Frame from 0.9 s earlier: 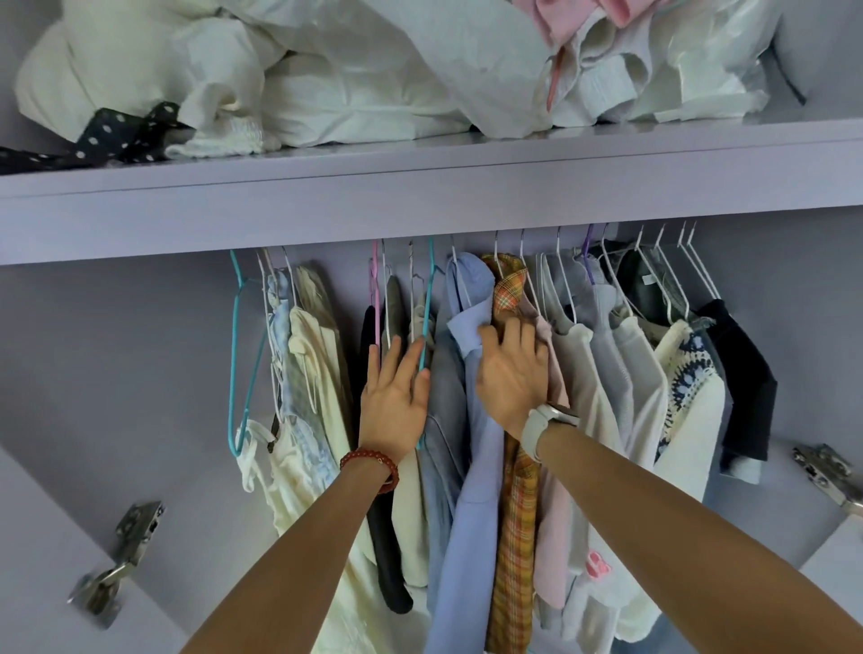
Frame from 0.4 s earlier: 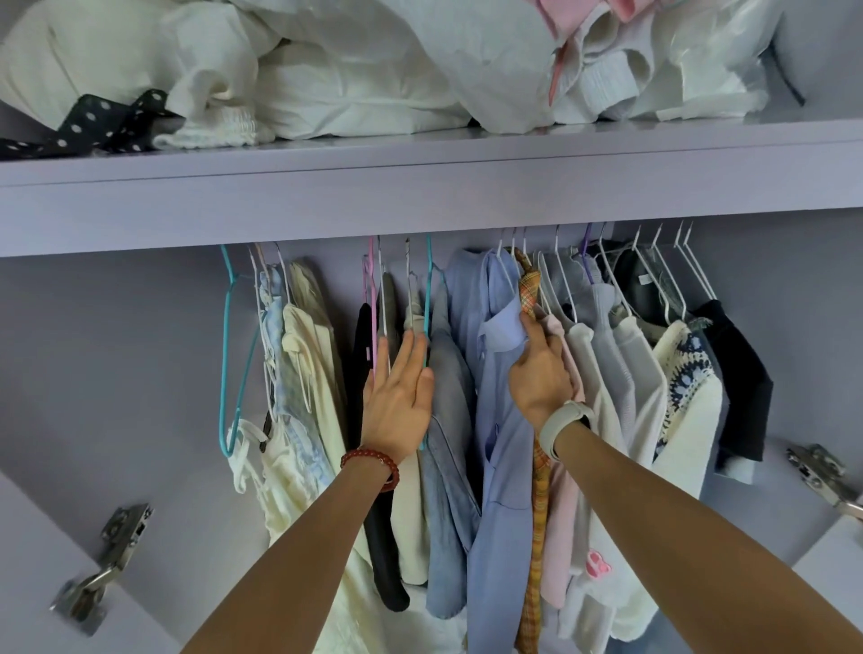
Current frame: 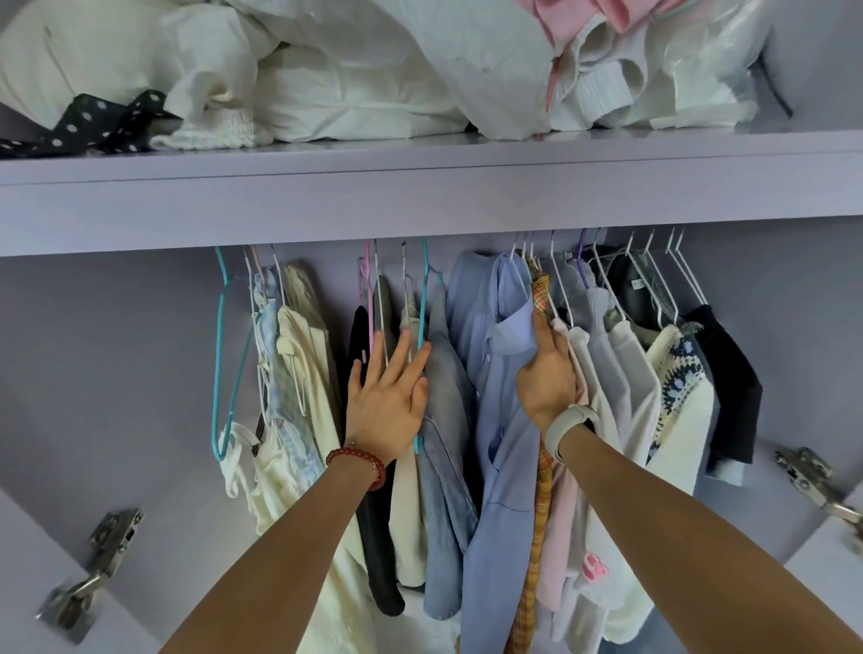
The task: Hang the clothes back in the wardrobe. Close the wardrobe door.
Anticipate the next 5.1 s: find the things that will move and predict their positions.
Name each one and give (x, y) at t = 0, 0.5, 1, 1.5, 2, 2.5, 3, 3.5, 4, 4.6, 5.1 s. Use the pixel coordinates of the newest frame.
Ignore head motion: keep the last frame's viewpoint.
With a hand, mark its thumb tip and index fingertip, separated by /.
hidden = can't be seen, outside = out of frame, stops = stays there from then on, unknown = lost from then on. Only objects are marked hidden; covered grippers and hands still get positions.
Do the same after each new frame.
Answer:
light wood wardrobe door: (829, 573) (829, 573) (829, 573) (829, 573) (829, 573) (829, 573) (829, 573) hidden hidden outside hidden
orange plaid shirt: (542, 472) (548, 446) (548, 446) (548, 446) (548, 446) (548, 446) (548, 446) (548, 446) (548, 446) hidden hidden
light blue collared shirt: (507, 465) (507, 466) (500, 468) (492, 469) (488, 480) (495, 487) (495, 487) (495, 487) (495, 487) hidden hidden
cream cardigan with navy pattern: (680, 432) (680, 432) (680, 432) (671, 465) (637, 457) (634, 471) (634, 471) (634, 471) (634, 471) hidden hidden
left hand: (421, 379)/(424, 334) (524, 347)/(519, 304) (567, 368)/(558, 321) (566, 373)/(571, 329) (558, 370)/(556, 327) (567, 368)/(558, 326) outside/(818, 304) unknown
right hand: (538, 362)/(540, 305) (601, 366)/(592, 331) (616, 375)/(602, 351) (677, 339)/(691, 312) (694, 331)/(706, 334) (720, 352)/(744, 323) outside unknown

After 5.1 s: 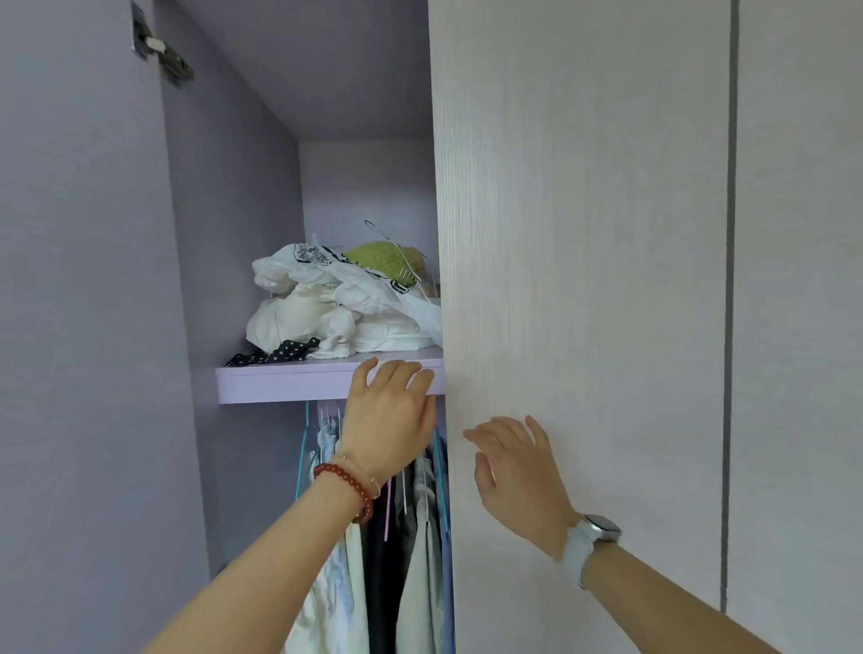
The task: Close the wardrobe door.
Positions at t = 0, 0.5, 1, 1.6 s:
wardrobe door with black handle: (92, 337) (92, 337) outside (300, 482)
left hand: (426, 393)/(427, 386) outside outside (387, 534)/(404, 467)
right hand: (483, 454)/(466, 443) outside outside (405, 625)/(421, 547)

